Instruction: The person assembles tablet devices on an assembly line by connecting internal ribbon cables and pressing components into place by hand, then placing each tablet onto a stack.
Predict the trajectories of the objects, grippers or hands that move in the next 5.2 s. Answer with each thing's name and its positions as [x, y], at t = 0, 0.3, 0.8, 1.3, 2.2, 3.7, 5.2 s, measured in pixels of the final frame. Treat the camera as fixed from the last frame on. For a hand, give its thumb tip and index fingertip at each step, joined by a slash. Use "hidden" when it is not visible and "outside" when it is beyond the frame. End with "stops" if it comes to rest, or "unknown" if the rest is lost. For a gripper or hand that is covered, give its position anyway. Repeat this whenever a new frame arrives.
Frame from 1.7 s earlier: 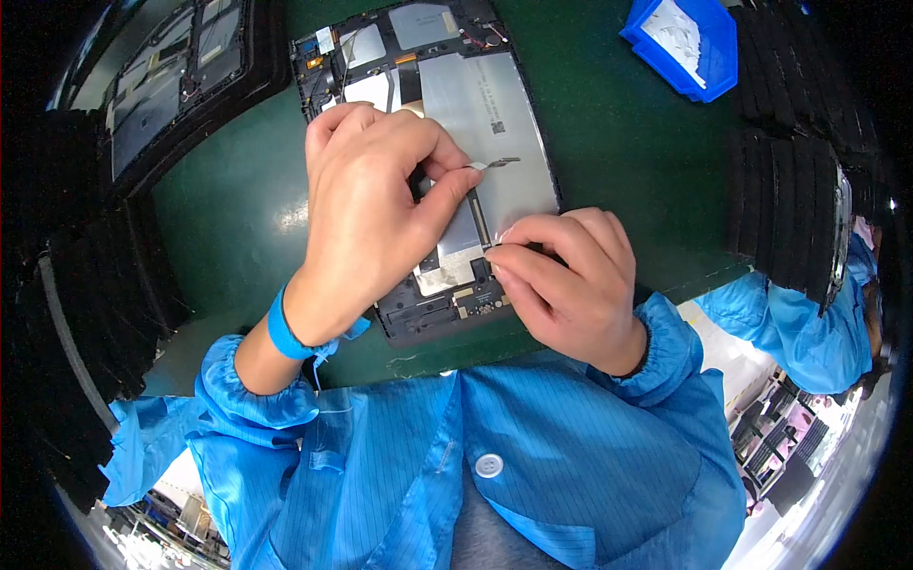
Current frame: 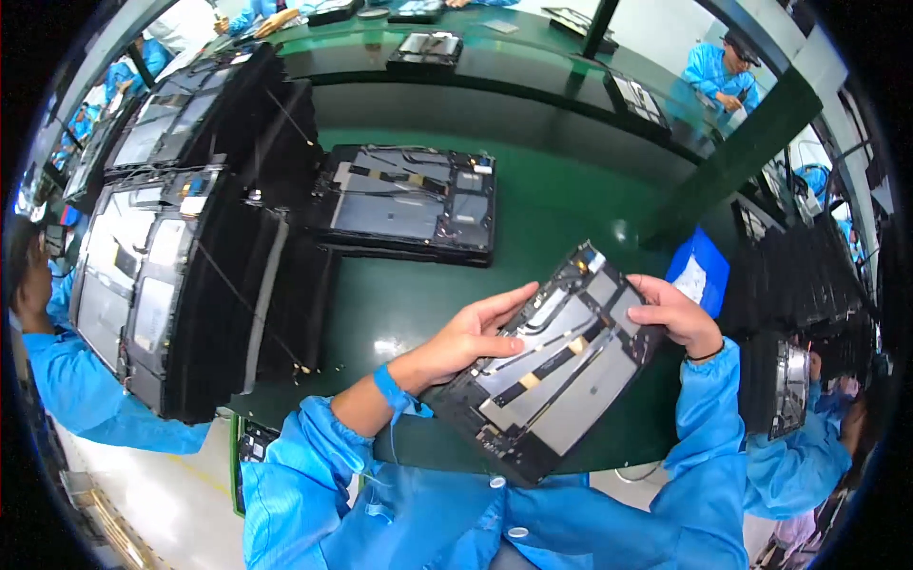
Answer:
open tablet assembly with ribbon cables: [549, 363] [523, 243] [407, 180] stops
left hand: [525, 338]/[540, 288] [487, 285]/[529, 298] [510, 297]/[541, 311] [523, 293]/[538, 297] [458, 275]/[414, 248] [471, 292]/[421, 250] [518, 360]/[525, 339]
right hand: [638, 307]/[617, 278] [633, 213]/[615, 196] [492, 181]/[490, 172] [570, 253]/[565, 232] [494, 179]/[519, 159] [521, 202]/[527, 180] [410, 292]/[421, 283]

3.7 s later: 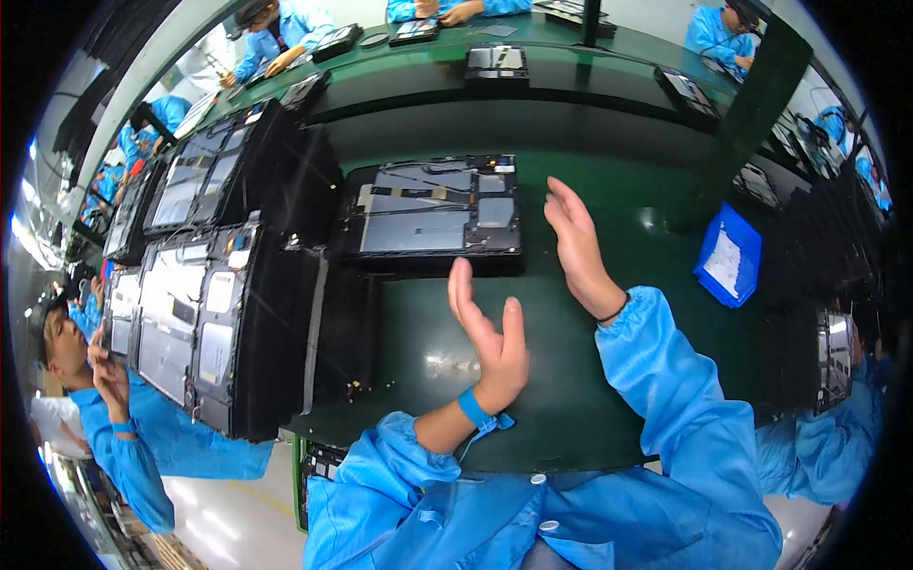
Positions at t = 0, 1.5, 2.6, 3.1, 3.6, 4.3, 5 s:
open tablet assembly with ribbon cables: [756, 185] [756, 185] [756, 185] [756, 185] [756, 185] [756, 185] [678, 153]
left hand: [512, 299]/[461, 264] [567, 360]/[573, 338] [542, 352]/[548, 333] [546, 357]/[552, 339] [548, 360]/[554, 341] [567, 350]/[577, 349] [575, 353]/[587, 350]
right hand: [552, 206]/[555, 183] [454, 306]/[463, 297] [521, 371]/[513, 349] unknown

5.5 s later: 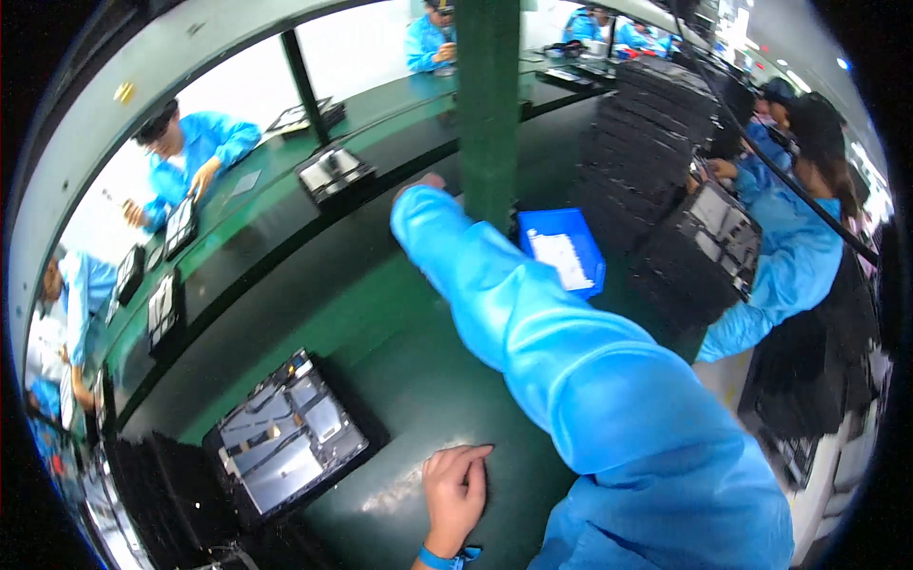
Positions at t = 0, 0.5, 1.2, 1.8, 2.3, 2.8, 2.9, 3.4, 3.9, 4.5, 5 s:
open tablet assembly with ribbon cables: [417, 228] [396, 262] [290, 202] [430, 419] [485, 445] stops
left hand: [480, 461]/[489, 453] [461, 465]/[469, 457] [429, 449]/[429, 439] [401, 499]/[372, 465] [501, 505]/[444, 487] [508, 507]/[516, 505] [512, 512]/[520, 506] [507, 484]/[502, 475] [489, 465]/[482, 464] [481, 479]/[478, 462] [551, 510]/[560, 500]
right hand: [417, 222]/[416, 214] [370, 203]/[370, 200] [304, 181]/[293, 148] [448, 387]/[425, 350] [535, 431]/[523, 380] [537, 476]/[517, 470] [530, 484]/[517, 478] [551, 302]/[553, 293] [563, 497]/[531, 487] [568, 493]/[524, 476] [564, 481]/[550, 480]

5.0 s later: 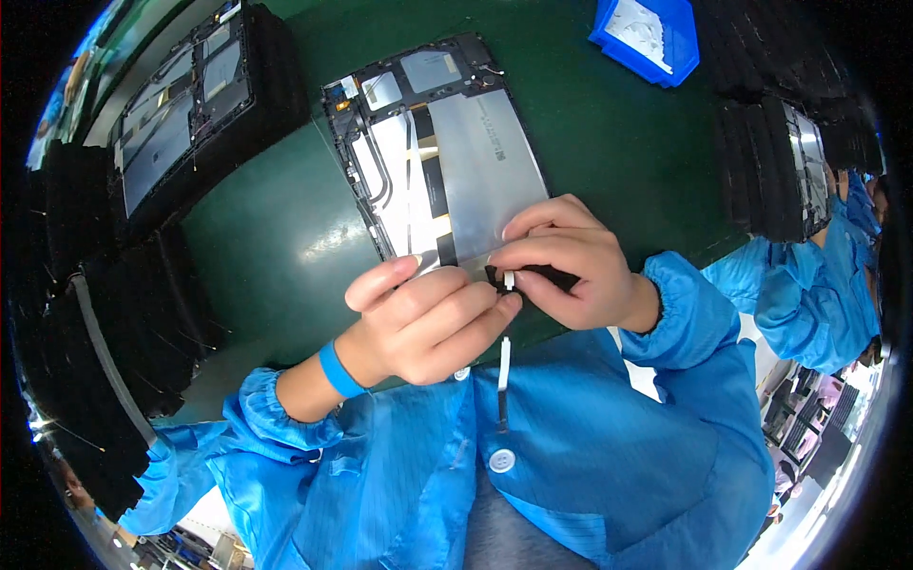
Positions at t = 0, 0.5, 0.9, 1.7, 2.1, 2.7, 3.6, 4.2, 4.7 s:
open tablet assembly with ribbon cables: [442, 174] [442, 174] [442, 174] [442, 174] [442, 174] [442, 174] [446, 177] [462, 177] [397, 115]
left hand: [485, 314]/[506, 306] [498, 324]/[513, 328] [487, 200]/[470, 198] [480, 202]/[459, 201] [478, 201]/[457, 200] [478, 202]/[454, 201] [387, 224]/[342, 160] [400, 236]/[361, 136] [339, 204]/[363, 167]
right hand: [521, 281]/[505, 268] [601, 118]/[600, 106] [579, 199]/[573, 184] unknown

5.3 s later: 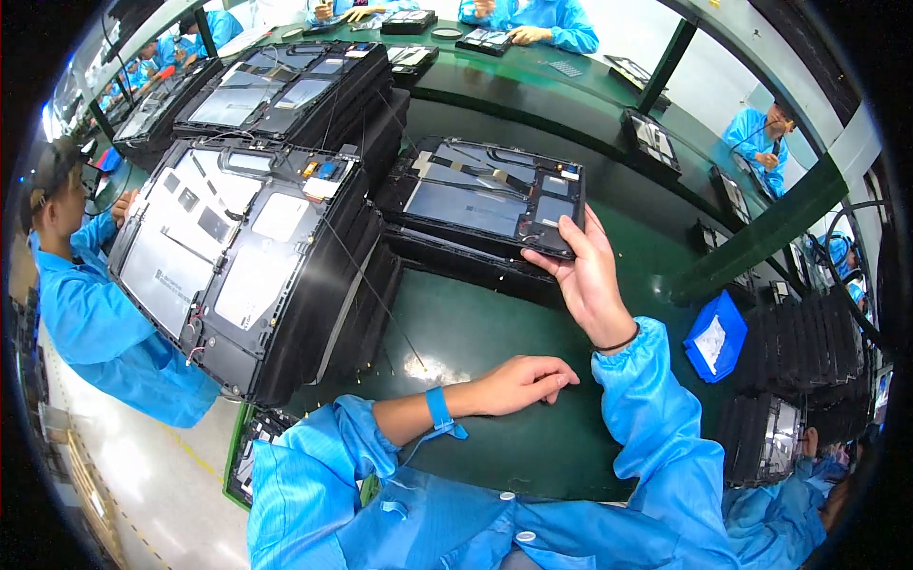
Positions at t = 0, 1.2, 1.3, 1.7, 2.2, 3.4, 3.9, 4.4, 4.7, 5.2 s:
open tablet assembly with ribbon cables: [713, 242] [713, 242] [713, 242] [713, 242] [713, 242] [676, 253] [687, 132] [633, 340] [611, 382] [617, 376]
left hand: [566, 381]/[576, 383] [594, 420]/[598, 416] [598, 426]/[602, 422] [602, 427]/[606, 425] [609, 418]/[612, 416] [611, 414]/[615, 409] [607, 399]/[610, 398] [578, 392]/[561, 337] [555, 445]/[547, 383] [589, 411]/[597, 398]
right hand: [569, 215]/[566, 195] [573, 344]/[571, 331] [569, 345]/[566, 333] [579, 333]/[573, 324] [633, 218]/[630, 209] [694, 216]/[701, 212] [708, 135]/[719, 119] [671, 319]/[671, 297] [646, 366]/[650, 341] [628, 413]/[625, 403]

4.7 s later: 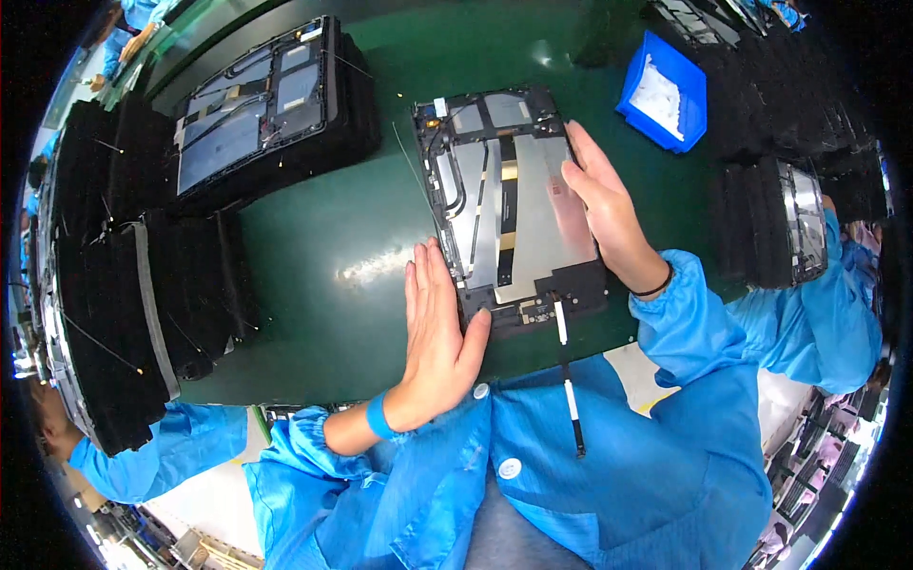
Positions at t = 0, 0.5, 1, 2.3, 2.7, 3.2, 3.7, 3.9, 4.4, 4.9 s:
left hand: [482, 315]/[429, 246] [502, 256]/[501, 237] [492, 310]/[496, 313] [482, 219]/[482, 195] [529, 341]/[563, 329] [529, 312]/[557, 301] [517, 322]/[543, 310] [515, 316]/[543, 308] [524, 301]/[546, 291] [532, 320]/[551, 318]
right hand: [567, 163]/[564, 128] [560, 239]/[549, 226] [521, 290]/[523, 278] [539, 277]/[510, 247] [560, 315]/[547, 303] [559, 294]/[550, 280] [556, 305]/[551, 283] [553, 297]/[549, 282] [562, 289]/[551, 274] [606, 204]/[597, 200]

